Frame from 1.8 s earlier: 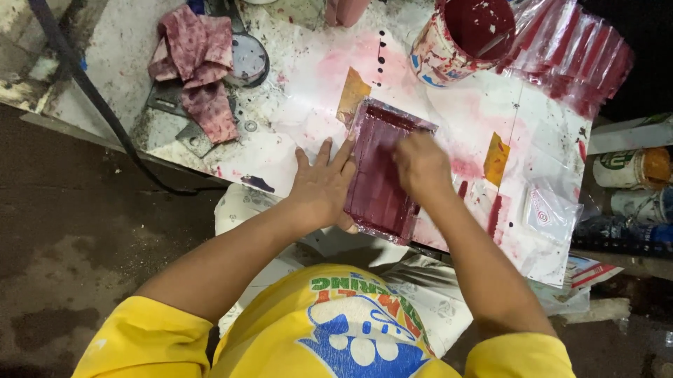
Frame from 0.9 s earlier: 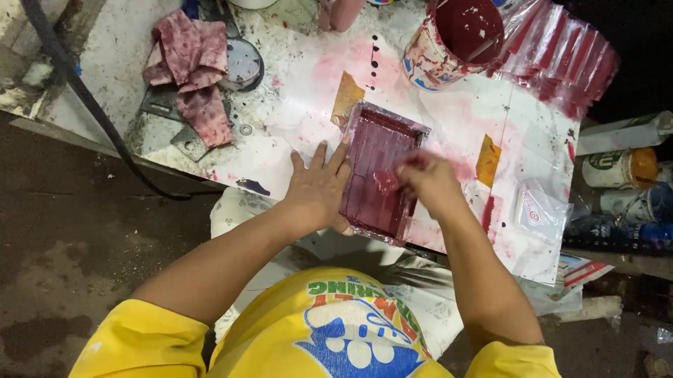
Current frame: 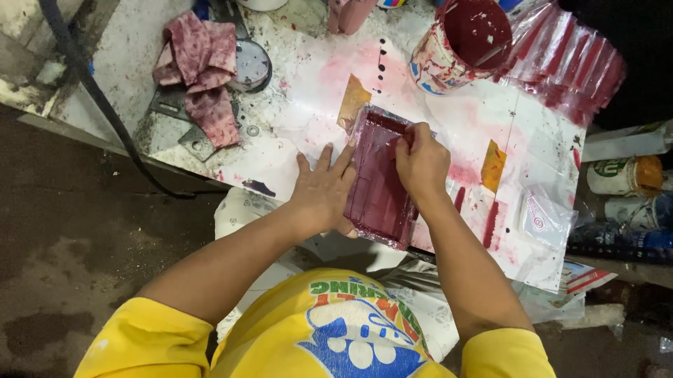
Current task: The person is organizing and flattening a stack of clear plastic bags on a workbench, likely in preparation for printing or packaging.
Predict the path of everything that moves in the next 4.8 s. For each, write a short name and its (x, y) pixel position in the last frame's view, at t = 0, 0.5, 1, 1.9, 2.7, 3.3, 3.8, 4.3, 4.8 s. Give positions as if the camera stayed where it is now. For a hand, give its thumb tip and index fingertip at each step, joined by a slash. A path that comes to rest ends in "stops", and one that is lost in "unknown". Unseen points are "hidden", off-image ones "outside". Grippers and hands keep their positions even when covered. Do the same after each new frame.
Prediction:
red-inked screen printing frame: (387, 176) (385, 177) (384, 176) (387, 175) (383, 177) (387, 177) (380, 176) (372, 178) (371, 180)
small orange squeegee: (404, 138) (400, 139) (399, 131) hidden hidden hidden hidden (260, 158) (260, 158)
left hand: (353, 236)/(351, 168) (353, 236)/(351, 168) (354, 235)/(351, 167) (353, 236)/(352, 168) (354, 237)/(351, 168) (353, 237)/(351, 168) (361, 201)/(347, 164) (355, 184)/(336, 158) (354, 179)/(331, 166)
right hand: (402, 142)/(409, 135) (406, 142)/(413, 125) (402, 133)/(405, 136) (377, 227)/(380, 233) (399, 134)/(401, 137) (376, 235)/(376, 234) (375, 240)/(374, 232) (445, 246)/(452, 235) (497, 246)/(498, 240)

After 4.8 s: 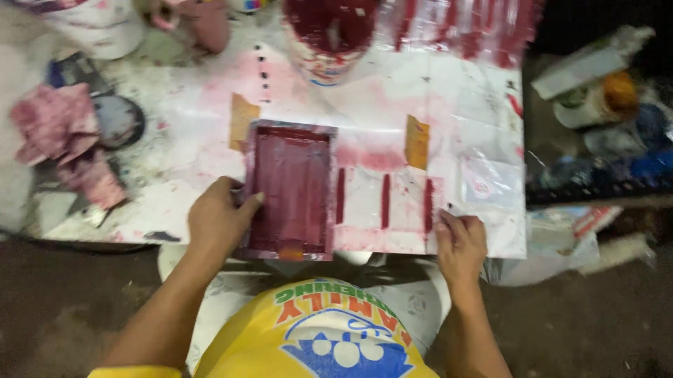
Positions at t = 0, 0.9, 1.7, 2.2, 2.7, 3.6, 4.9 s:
red-inked screen printing frame: (291, 190) (297, 190) (147, 136) (153, 133) (140, 128) stops
left hand: (261, 197)/(239, 189) (255, 190)/(244, 200) (99, 146)/(75, 159) (107, 140)/(84, 153) (251, 203)/(237, 186) (269, 188)/(264, 174) (278, 190)/(276, 182)
right hand: (440, 223)/(442, 215) (441, 220)/(442, 212) (441, 221)/(442, 211) (443, 221)/(444, 210) (439, 217)/(442, 212) (443, 211)/(448, 200) (453, 207)/(453, 201)

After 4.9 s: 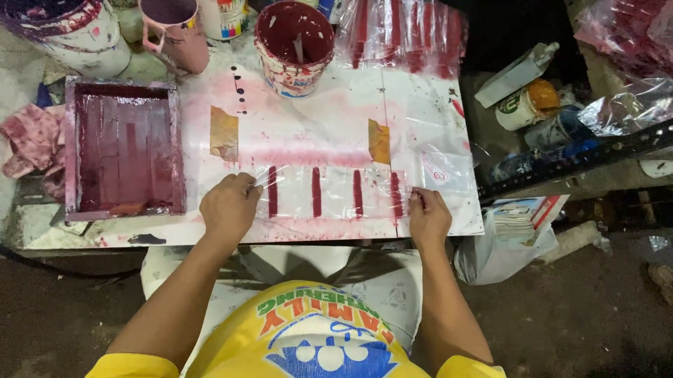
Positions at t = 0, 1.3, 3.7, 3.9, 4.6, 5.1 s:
clear plastic sheet with four red stripes: (336, 192) (337, 197) (427, 33) (430, 17) (416, 28) (416, 28)
left hand: (254, 191)/(252, 185) (258, 186)/(257, 187) (362, 3)/outside outside (346, 142)/(338, 142) (275, 196)/(270, 190)
right hand: (414, 197)/(414, 192) (405, 198)/(406, 197) (487, 20)/(479, 37) (518, 23)/(482, 31) (497, 142)/(495, 144) (487, 178)/(472, 182)

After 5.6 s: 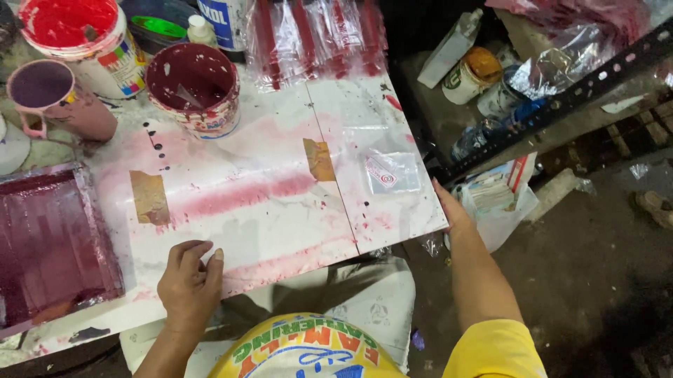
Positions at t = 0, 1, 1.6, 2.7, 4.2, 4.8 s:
blank clear plastic sheet: hidden (428, 246) (430, 247) hidden (366, 174) (323, 205)
left hand: (217, 253)/(210, 248) (221, 250)/(216, 250) (220, 257)/(215, 256) (293, 219)/(285, 201) (318, 157)/(316, 146) (282, 201)/(277, 189)
right hand: (429, 178)/(417, 188) (440, 228)/(442, 226) (445, 245)/(443, 247) (446, 193)/(445, 184) (422, 197)/(432, 178) (380, 188)/(377, 172)

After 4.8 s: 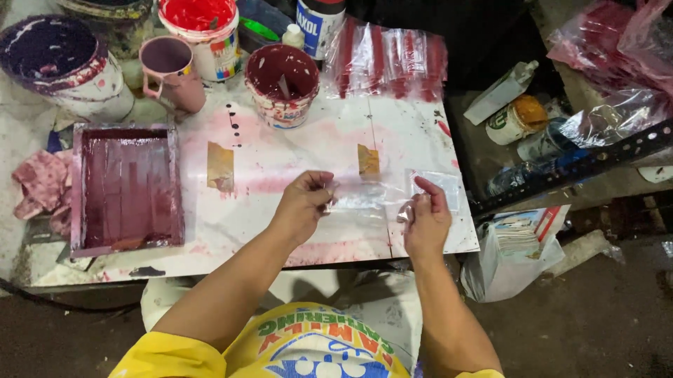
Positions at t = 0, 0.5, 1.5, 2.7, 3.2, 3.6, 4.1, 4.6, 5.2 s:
blank clear plastic sheet: (368, 202) (366, 234) (345, 257) (319, 257) (343, 234) (350, 235) (332, 229) (318, 232) (313, 222)
left hand: (334, 190)/(331, 178) (325, 245)/(329, 217) (290, 267)/(307, 236) (248, 244)/(254, 232) (277, 251)/(278, 228) (309, 239)/(309, 225) (275, 220)/(276, 217) (235, 234)/(241, 215) (245, 231)/(246, 224)
right hand: (422, 197)/(423, 181) (433, 199)/(436, 184) (412, 219)/(410, 208) (394, 216)/(390, 209) (388, 224)/(384, 217) (395, 234)/(391, 225) (399, 242)/(396, 233) (385, 229)/(381, 217) (377, 198)/(376, 191)

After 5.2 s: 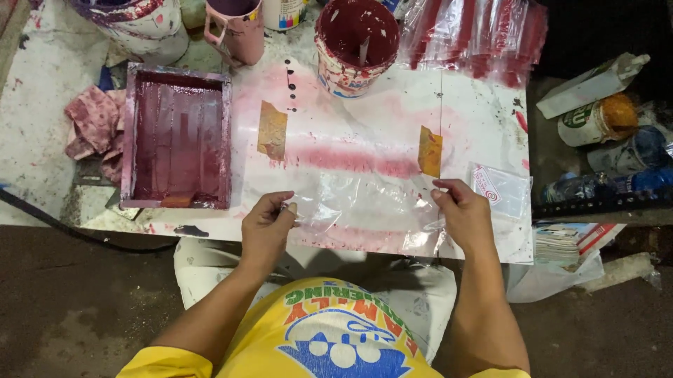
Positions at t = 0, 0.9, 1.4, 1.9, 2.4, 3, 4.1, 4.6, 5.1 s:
blank clear plastic sheet: (364, 210) (353, 208) (350, 201) (347, 217) (357, 214) (356, 207) (359, 204) stops
left hand: (293, 208)/(294, 200) (301, 228)/(309, 207) (286, 234)/(290, 225) (298, 258)/(308, 252) (301, 242)/(300, 240) (293, 232)/(289, 234) (283, 212)/(280, 206) (284, 215)/(277, 206) (286, 218)/(281, 212)
right hand: (437, 195)/(436, 186) (407, 262)/(394, 216) (421, 264)/(412, 221) (409, 251)/(384, 211) (435, 255)/(420, 213) (434, 244)/(441, 221) (432, 237)/(435, 225) stops

